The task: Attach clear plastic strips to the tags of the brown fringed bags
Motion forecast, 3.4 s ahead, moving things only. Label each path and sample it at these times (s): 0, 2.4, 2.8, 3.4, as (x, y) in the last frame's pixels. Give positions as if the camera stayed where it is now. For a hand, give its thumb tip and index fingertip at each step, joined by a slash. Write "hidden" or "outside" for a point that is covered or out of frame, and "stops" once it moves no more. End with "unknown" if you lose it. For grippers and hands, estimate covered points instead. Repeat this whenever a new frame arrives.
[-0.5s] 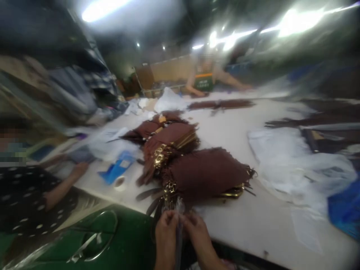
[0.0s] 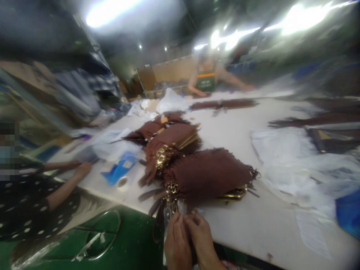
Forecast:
long clear plastic sleeve: (182, 212) hidden (180, 239) (177, 219)
right hand: (185, 216)/(184, 220) outside (269, 216)/(263, 214) (182, 222)/(177, 230)

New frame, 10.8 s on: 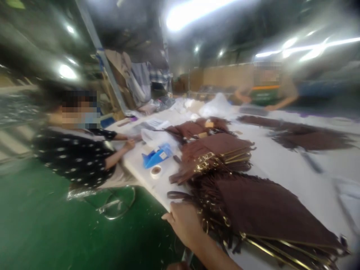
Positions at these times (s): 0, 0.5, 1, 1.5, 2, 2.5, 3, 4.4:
short clear plastic sleeve: outside (170, 243) (185, 267) outside (217, 259) (220, 256) (220, 256) (223, 254)
right hand: (167, 213)/(171, 214) (154, 175)/(153, 167) outside (233, 263)/(234, 262) (237, 245)/(241, 261) (240, 245)/(250, 266) (243, 245)/(250, 263) (241, 244)/(248, 265)

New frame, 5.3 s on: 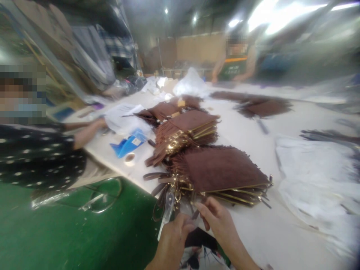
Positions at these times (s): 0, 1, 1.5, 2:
short clear plastic sleeve: (190, 214) (197, 216) (201, 208) (203, 208)
left hand: (189, 223)/(191, 224) (194, 202)/(200, 209) (197, 192)/(201, 193) (198, 196)/(200, 193)
right hand: (198, 203)/(206, 216) (206, 195)/(204, 204) (210, 200)/(206, 197) (211, 199)/(207, 202)

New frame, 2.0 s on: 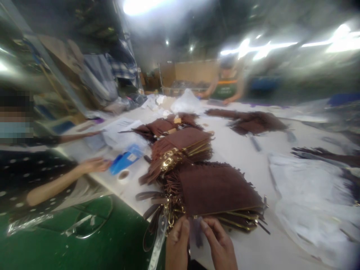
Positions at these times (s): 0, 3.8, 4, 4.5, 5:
short clear plastic sleeve: (195, 235) (191, 253) stops
left hand: (189, 221)/(193, 217) (195, 218)/(193, 224) (192, 220)/(189, 226) (190, 225)/(189, 229) (192, 224)/(190, 232)

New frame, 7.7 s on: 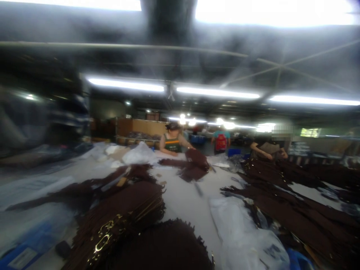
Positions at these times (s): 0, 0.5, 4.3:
brown fringed bag: (166, 246) outside outside

